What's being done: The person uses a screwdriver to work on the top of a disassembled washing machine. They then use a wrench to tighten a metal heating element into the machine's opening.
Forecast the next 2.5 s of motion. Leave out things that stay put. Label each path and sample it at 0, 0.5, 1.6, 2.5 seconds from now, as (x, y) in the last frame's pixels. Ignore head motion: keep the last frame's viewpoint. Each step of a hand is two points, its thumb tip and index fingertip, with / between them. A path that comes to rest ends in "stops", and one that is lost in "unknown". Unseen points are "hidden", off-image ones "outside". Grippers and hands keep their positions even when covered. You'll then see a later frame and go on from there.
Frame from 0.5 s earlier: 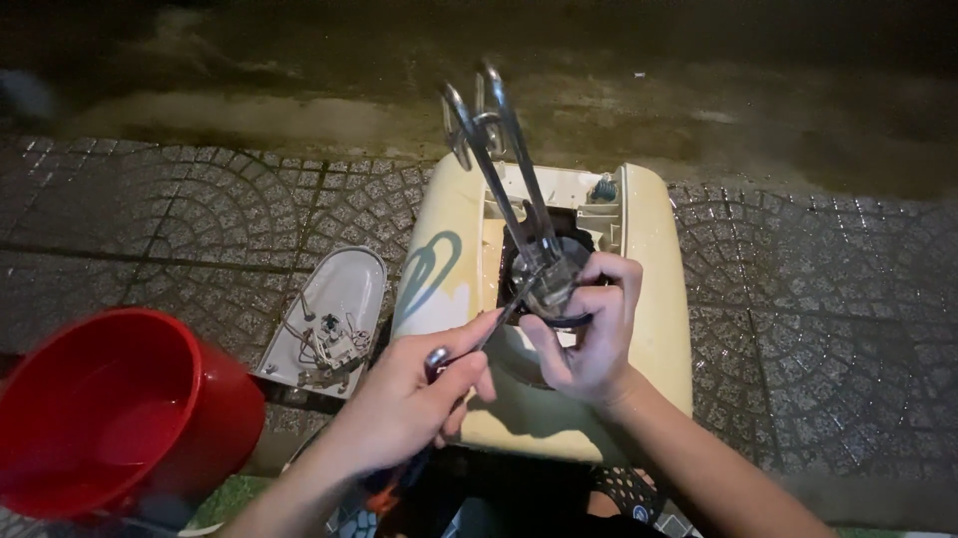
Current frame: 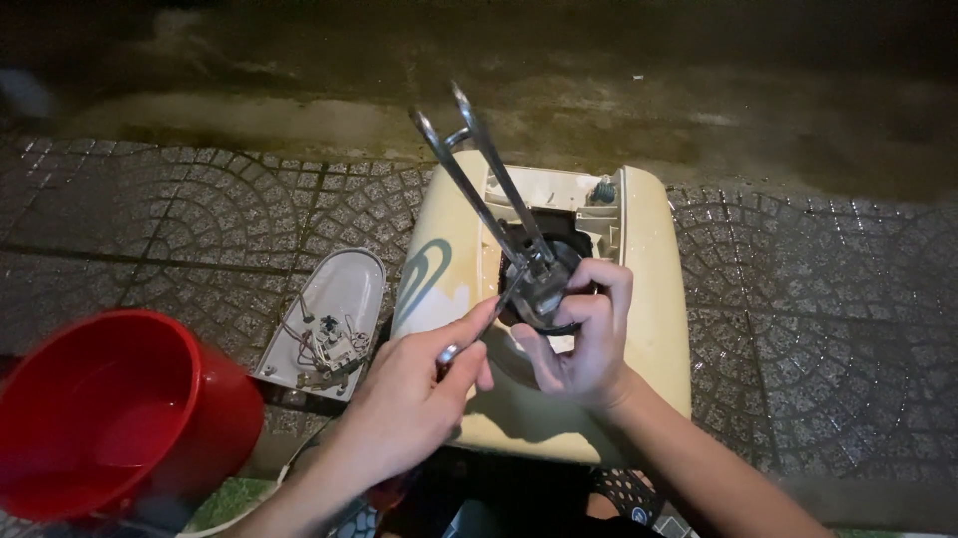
metal heating element with round black base: (504, 209) (515, 208) (541, 183) (483, 232)
screwdriver with orange and black handle: (452, 353) (476, 343) (456, 340) (482, 364)
left hand: (473, 358)/(494, 311) (467, 369)/(496, 290) (451, 361)/(476, 286) (478, 383)/(502, 307)
right hand: (520, 322)/(561, 314) (536, 314)/(573, 303) (615, 279)/(631, 266) (584, 311)/(602, 274)

